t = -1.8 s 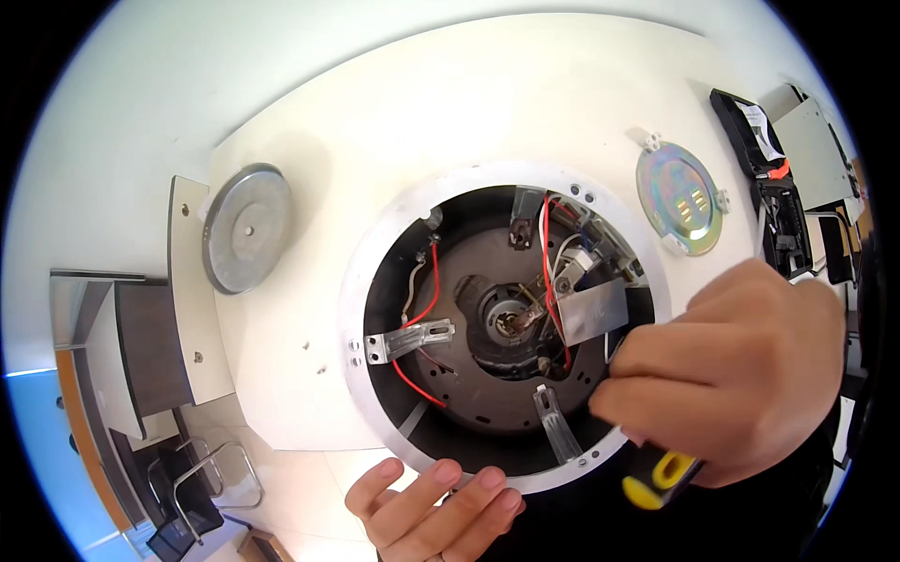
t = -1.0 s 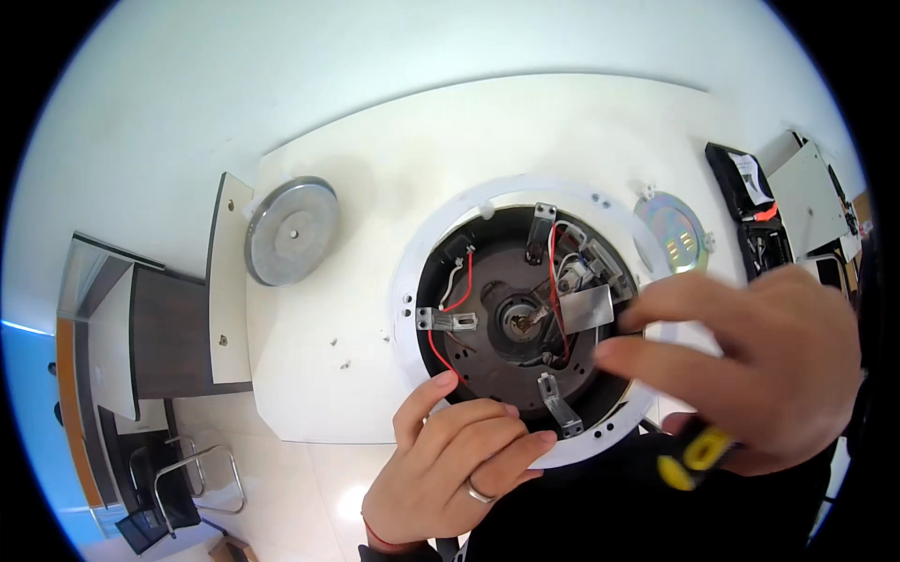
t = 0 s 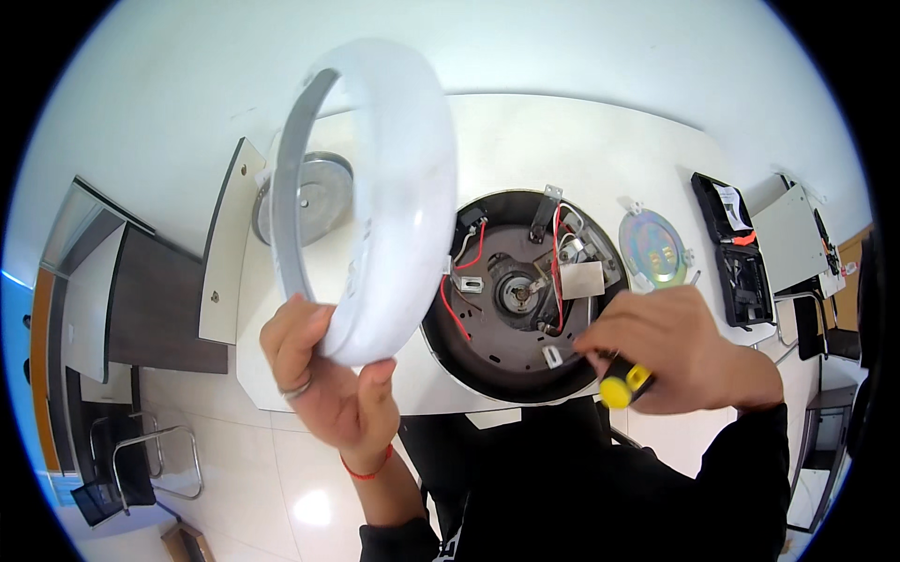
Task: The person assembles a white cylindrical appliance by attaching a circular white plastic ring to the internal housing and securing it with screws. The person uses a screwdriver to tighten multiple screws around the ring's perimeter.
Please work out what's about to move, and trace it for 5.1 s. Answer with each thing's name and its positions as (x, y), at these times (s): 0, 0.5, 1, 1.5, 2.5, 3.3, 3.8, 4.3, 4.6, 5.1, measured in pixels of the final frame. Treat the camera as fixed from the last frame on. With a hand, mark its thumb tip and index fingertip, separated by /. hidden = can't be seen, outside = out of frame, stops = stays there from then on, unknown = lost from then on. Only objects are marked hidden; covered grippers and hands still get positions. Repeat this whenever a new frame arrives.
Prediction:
white plastic ring: (368, 201) (271, 306) (278, 333) (300, 355) (333, 385) (305, 389) (295, 353) (293, 347) (292, 351) (361, 361)
yellow and black screwdriver: (633, 377) (571, 315) (533, 300) (513, 350) (521, 369) (705, 310) (673, 333) (643, 341) (642, 351) (626, 342)
slotted metal bracket: (565, 354) (519, 344) (499, 338) (492, 351) (477, 377) (636, 318) (611, 338) (589, 333) (587, 340) (580, 336)
left hand: (390, 361)/(311, 308) (323, 468)/(256, 419) (326, 487)/(262, 444) (344, 510)/(282, 460) (376, 535)/(301, 487) (353, 522)/(298, 481) (359, 410)/(324, 406) (363, 395)/(330, 399) (364, 409)/(324, 412) (468, 480)/(378, 482)
right hand: (606, 365)/(587, 344) (550, 331)/(545, 304) (524, 321)/(522, 296) (513, 362)/(508, 334) (516, 396)/(492, 364) (665, 309)/(671, 295) (640, 330)/(644, 313) (620, 332)/(615, 323) (619, 344)/(615, 333) (616, 340)/(606, 327)

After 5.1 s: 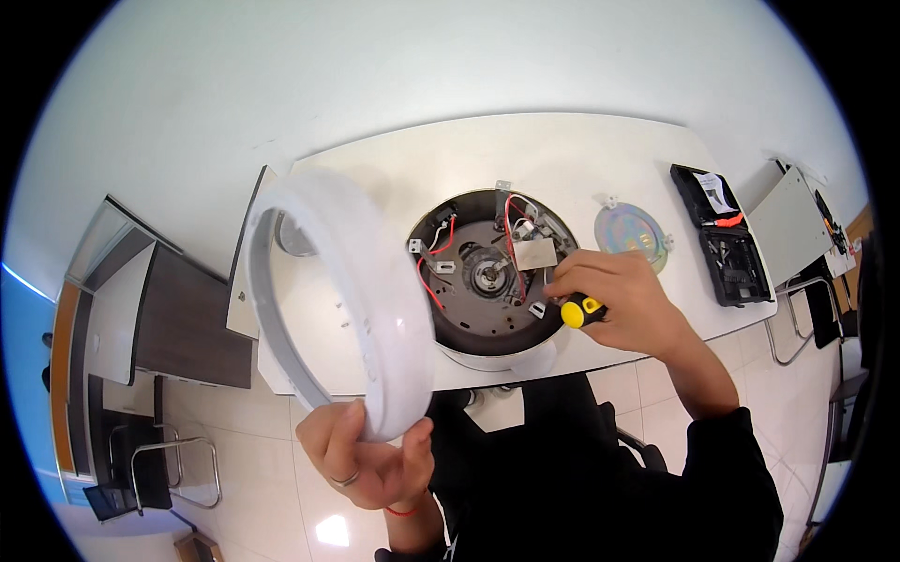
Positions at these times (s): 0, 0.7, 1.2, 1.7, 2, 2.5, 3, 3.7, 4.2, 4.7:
white plastic ring: (342, 303) (493, 280) (504, 263) (501, 249) (496, 252) (497, 266) stops
yellow and black screwdriver: (586, 309) (632, 288) (600, 213) (600, 213) (597, 217) (610, 237) (617, 271) (613, 302) (614, 314) (617, 328)
slotted metal bracket: (541, 306) (607, 275) hidden hidden hidden (540, 312) stops
left hand: (429, 416)/(349, 403) (557, 356)/(519, 367) (589, 324)/(580, 322) (497, 337)/(375, 278) (506, 349)/(385, 266) (499, 366)/(388, 271) (459, 354)/(388, 239) (430, 326)/(399, 215) (426, 324)/(405, 211) (424, 322)/(410, 210)
right hand: (579, 310)/(562, 295) (602, 298)/(595, 268) (571, 229)/(580, 209) (573, 214)/(575, 198) (566, 220)/(573, 204) (575, 233)/(583, 223) (584, 273)/(592, 243) (579, 304)/(589, 268) (579, 316)/(588, 278) (581, 328)/(588, 287)

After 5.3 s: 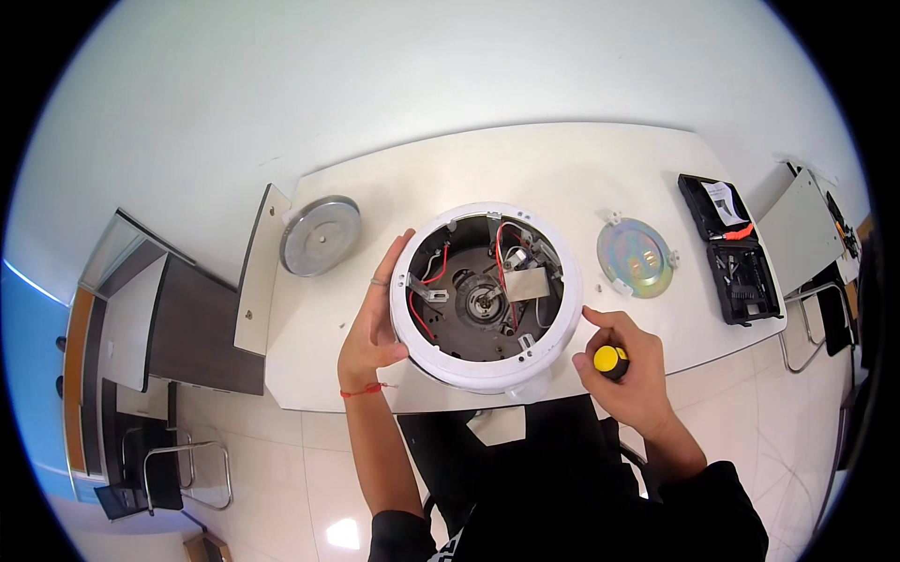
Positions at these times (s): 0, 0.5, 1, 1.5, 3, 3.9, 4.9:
white plastic ring: (485, 295) (489, 295) (486, 299) (500, 330) (494, 317) (487, 302) (490, 313)
yellow and black screwdriver: (613, 362) (618, 360) (640, 353) hidden (648, 336) (594, 240) (601, 259)
left hand: (414, 352)/(403, 237) (420, 358)/(403, 243) (422, 374)/(390, 256) (457, 413)/(367, 329) (453, 407)/(370, 341) (464, 401)/(377, 335) (436, 384)/(378, 339)
right hand: (574, 362)/(585, 317) (579, 356)/(590, 310) (604, 357)/(606, 299) unknown

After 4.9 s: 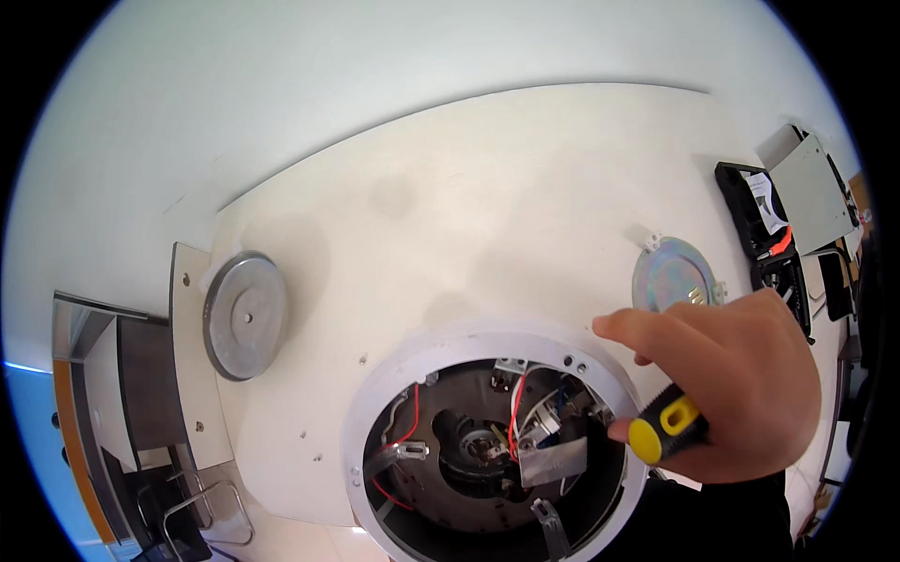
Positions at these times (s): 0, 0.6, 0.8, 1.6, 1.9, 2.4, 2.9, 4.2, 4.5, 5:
white plastic ring: (495, 452) (493, 447) (495, 457) (491, 466) (490, 467) (485, 470) (472, 486) (619, 299) (623, 329) (622, 340)
yellow and black screwdriver: (675, 420) (666, 447) (671, 431) (608, 388) (582, 390) (550, 379) (573, 375) (797, 210) (799, 226) (795, 233)
slotted metal bracket: (398, 454) (398, 454) (398, 454) (396, 444) (403, 442) (299, 480) (199, 502) (376, 478) (393, 479) (397, 487)
left hand: (434, 501)/(350, 455) (416, 496)/(356, 452) (416, 501)/(361, 456) (366, 477)/(376, 450) (352, 450)/(355, 453) (359, 456)/(349, 454) (188, 516)/(183, 506) (346, 492)/(342, 483) (353, 496)/(365, 481) unknown
right hand: (632, 442)/(620, 335) (617, 449)/(601, 330) (635, 433)/(593, 320) (603, 400)/(565, 326) (596, 402)/(564, 333) (560, 396)/(555, 336) (579, 388)/(549, 322) (766, 203)/(743, 151) (765, 222)/(742, 166) (756, 232)/(741, 175)

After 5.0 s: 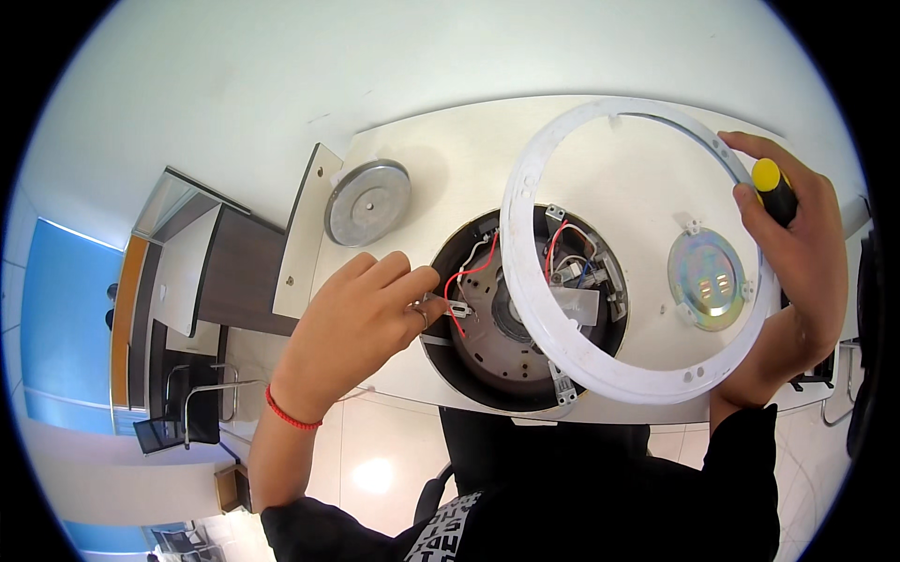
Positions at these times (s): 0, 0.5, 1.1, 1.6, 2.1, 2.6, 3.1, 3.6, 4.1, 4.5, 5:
white plastic ring: (640, 250) (636, 262) (579, 287) (505, 303) (517, 307) stops
yellow and black screwdriver: (775, 194) (774, 202) (714, 220) (610, 233) (619, 247) (622, 249) (625, 238) (616, 225) stops
slotted metal bracket: (457, 311) (459, 313) (431, 318) (442, 309) stops
right hand: (740, 187)/(728, 148) (741, 198)/(726, 153) (688, 224)/(676, 165) (593, 244)/(595, 208) (608, 259)/(607, 217) (614, 262)/(602, 217) (605, 262)/(592, 215) (597, 245)/(580, 204) (596, 244)/(578, 207) (601, 248)/(580, 204) (596, 242)/(575, 197)

